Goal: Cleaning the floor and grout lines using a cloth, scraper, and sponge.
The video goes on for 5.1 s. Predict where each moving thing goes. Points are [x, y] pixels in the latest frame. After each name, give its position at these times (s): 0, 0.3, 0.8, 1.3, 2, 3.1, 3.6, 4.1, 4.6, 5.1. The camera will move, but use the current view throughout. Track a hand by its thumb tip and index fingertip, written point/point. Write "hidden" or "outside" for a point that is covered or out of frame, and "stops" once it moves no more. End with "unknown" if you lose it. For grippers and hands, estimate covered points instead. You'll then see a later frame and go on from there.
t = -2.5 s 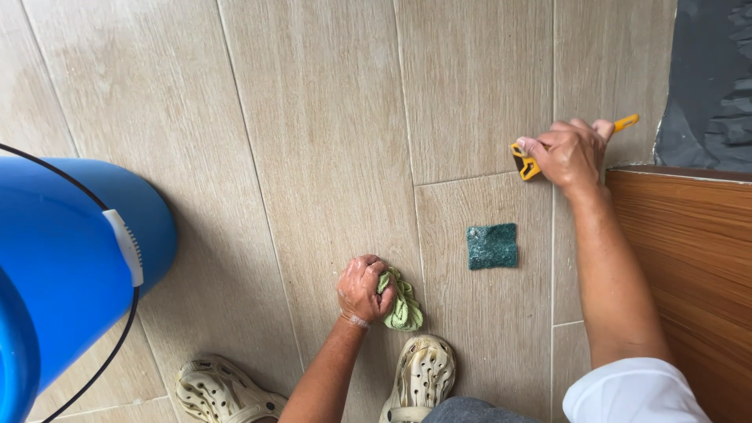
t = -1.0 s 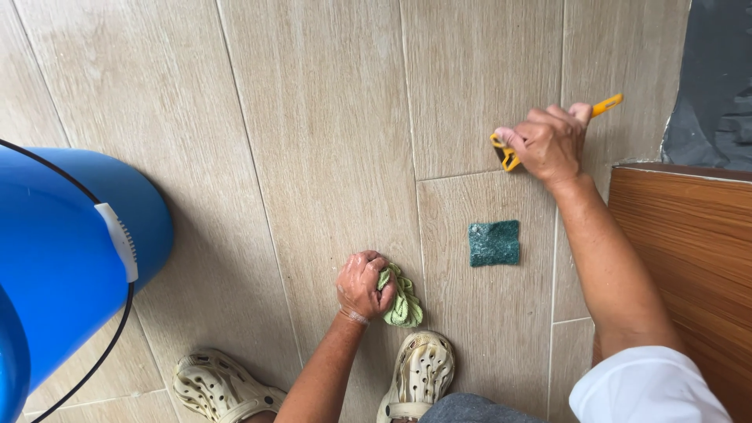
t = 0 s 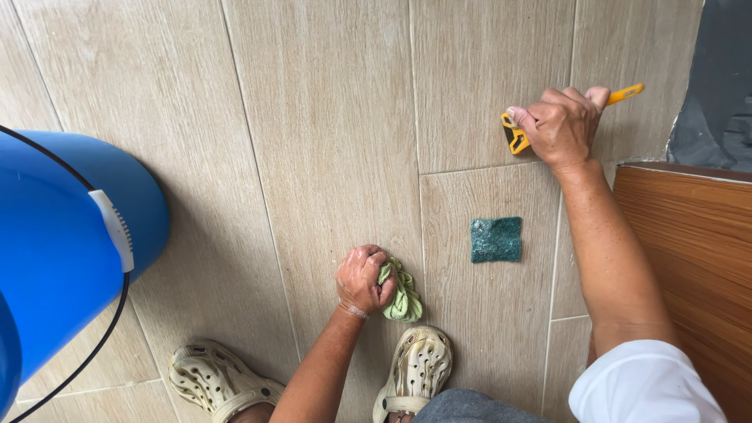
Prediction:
yellow scraper: [564, 116] [569, 112] [524, 132] [515, 140] [512, 153] [560, 189] [558, 189] [558, 189] [571, 150] [533, 172]
right hand: [515, 111]/[534, 128] [514, 109]/[534, 125] [469, 146]/[494, 152] [461, 149]/[484, 157] [472, 154]/[493, 163] [510, 180]/[524, 191] [509, 180]/[524, 193] [511, 178]/[525, 189] [522, 141]/[532, 153] [478, 182]/[495, 186]

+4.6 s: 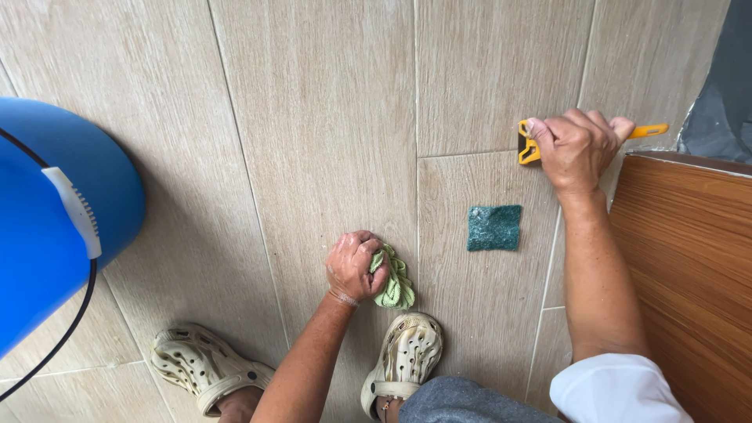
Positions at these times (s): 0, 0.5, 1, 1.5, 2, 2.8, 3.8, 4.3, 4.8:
yellow scraper: [582, 137] [539, 160] [527, 171] [528, 175] [559, 160] [543, 147] outside outside outside
light green cloth: [391, 278] [393, 278] [393, 278] [392, 279] [392, 280] [367, 276] stops
blue bucket: [52, 209] [52, 209] [52, 209] [52, 209] [52, 209] [52, 209] outside [60, 244] hidden
left hand: [384, 258]/[377, 243] [384, 256]/[377, 242] [384, 256]/[377, 243] [384, 256]/[378, 242] [384, 255]/[377, 241] [144, 250]/[76, 214] [122, 372]/[131, 340] [209, 363]/[206, 361] unknown
right hand: [529, 125]/[539, 139] [480, 168]/[497, 173] [474, 178]/[493, 185] [474, 180]/[493, 187] [503, 151]/[517, 164] [537, 146]/[555, 122] outside outside outside

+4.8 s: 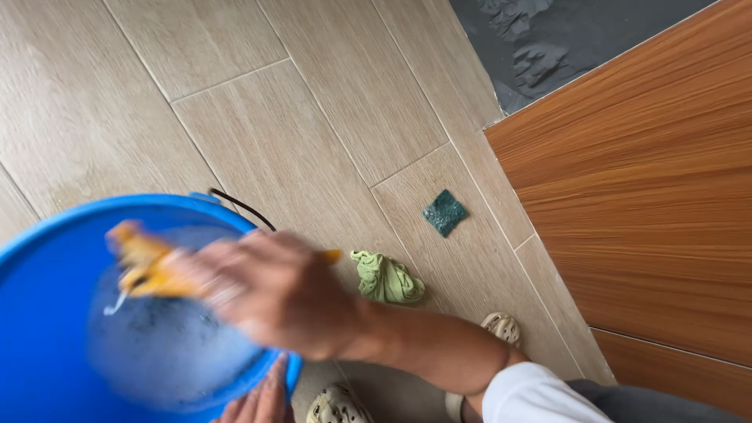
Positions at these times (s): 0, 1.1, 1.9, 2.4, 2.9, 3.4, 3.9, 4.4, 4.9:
yellow scraper: [194, 268] [405, 332] [405, 332] [405, 332] [405, 332] [405, 332] [405, 339] [525, 191] [494, 200]
light green cloth: [385, 278] [320, 186] [431, 203] [364, 105] [344, 225] [324, 223] [323, 226] [311, 220] [314, 222]
dark green scouring pad: [445, 213] [450, 199] [508, 249] [507, 242] [455, 178] [457, 178] [416, 252] stops
right hand: [205, 295]/[188, 252] [424, 218]/[437, 193] [483, 259]/[498, 239] [491, 251]/[498, 236] [446, 194]/[438, 183] [445, 190]/[443, 185] [399, 362]/[383, 342] [497, 193]/[494, 186] [486, 201]/[489, 185]

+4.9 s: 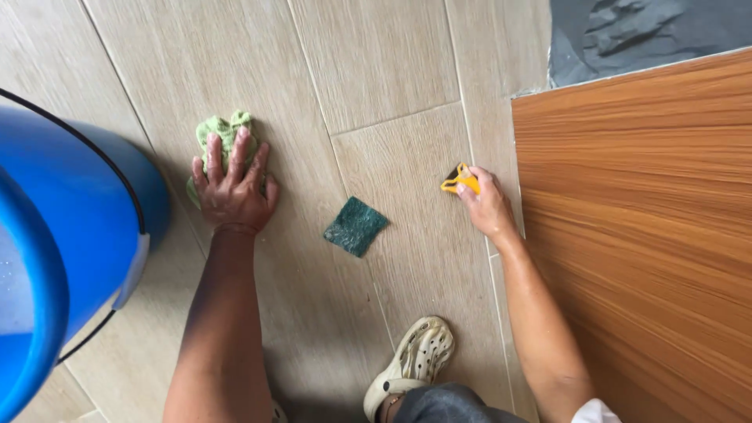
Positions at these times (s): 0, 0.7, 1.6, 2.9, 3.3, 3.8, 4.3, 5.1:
yellow scraper: [470, 186] [462, 174] [427, 171] [460, 147] stops
light green cloth: [224, 150] [227, 136] [215, 135] [212, 136] [208, 136] stops
right hand: [464, 181]/[476, 163] [454, 176]/[466, 154] [415, 180]/[421, 153] [424, 145]/[427, 149] stops

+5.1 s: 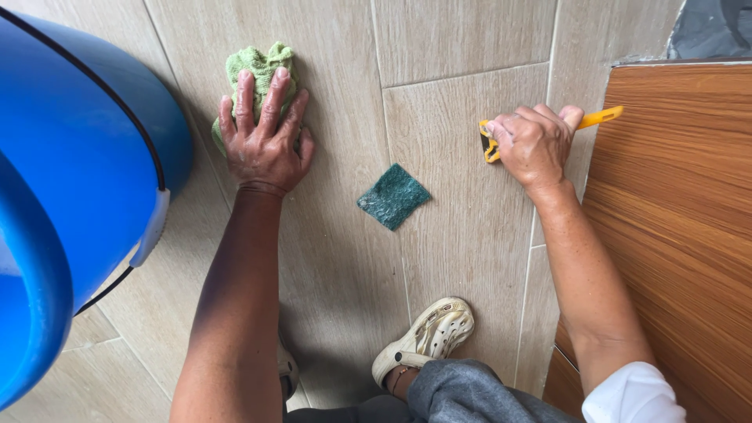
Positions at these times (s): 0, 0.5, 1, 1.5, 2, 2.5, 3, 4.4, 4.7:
yellow scraper: [543, 129] [515, 207] [589, 239] [584, 224] [567, 211] [505, 229] [505, 229] [505, 229] [503, 220]
light green cloth: [257, 86] outside [512, 170] [572, 51] [515, 198] stops
left hand: [301, 131]/[304, 96] [314, 58]/[321, 7] [510, 202]/[546, 191] [577, 79]/[616, 38] [512, 101]/[518, 87] [346, 17]/outside [344, 3]/outside [396, 152]/[401, 113] [388, 160]/[396, 124]
right hand: [494, 121]/[500, 131] [515, 197]/[526, 187] [583, 248]/[607, 219] [585, 239]/[599, 213] [563, 229]/[584, 211] [475, 282]/[481, 260] [443, 315]/[437, 314] [508, 252]/[536, 219] [518, 241]/[526, 225]

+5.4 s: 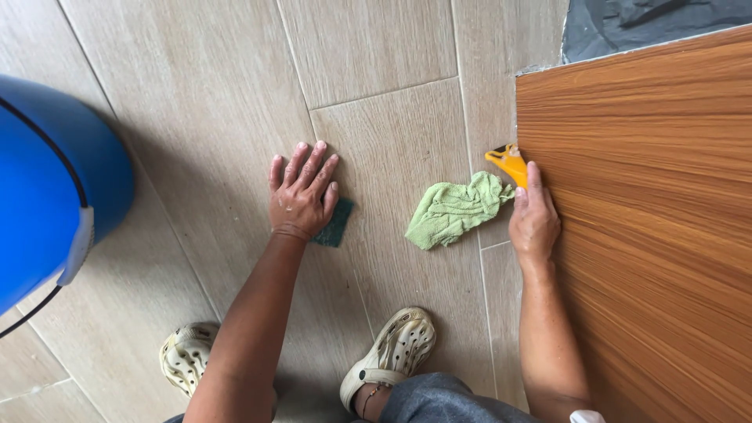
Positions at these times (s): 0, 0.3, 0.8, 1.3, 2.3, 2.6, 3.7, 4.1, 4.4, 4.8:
yellow scraper: [513, 169] [510, 151] [510, 152] [509, 118] [498, 128] [490, 119] [484, 130] [487, 125] [493, 122] [489, 112]
right hand: [520, 189]/[536, 163] [512, 173]/[527, 146] [513, 173]/[529, 144] [510, 141]/[526, 112] [500, 150]/[516, 117] [495, 139]/[510, 108] [492, 113]/[487, 121] [489, 112]/[486, 113] [492, 131]/[507, 114] [490, 116]/[504, 99]

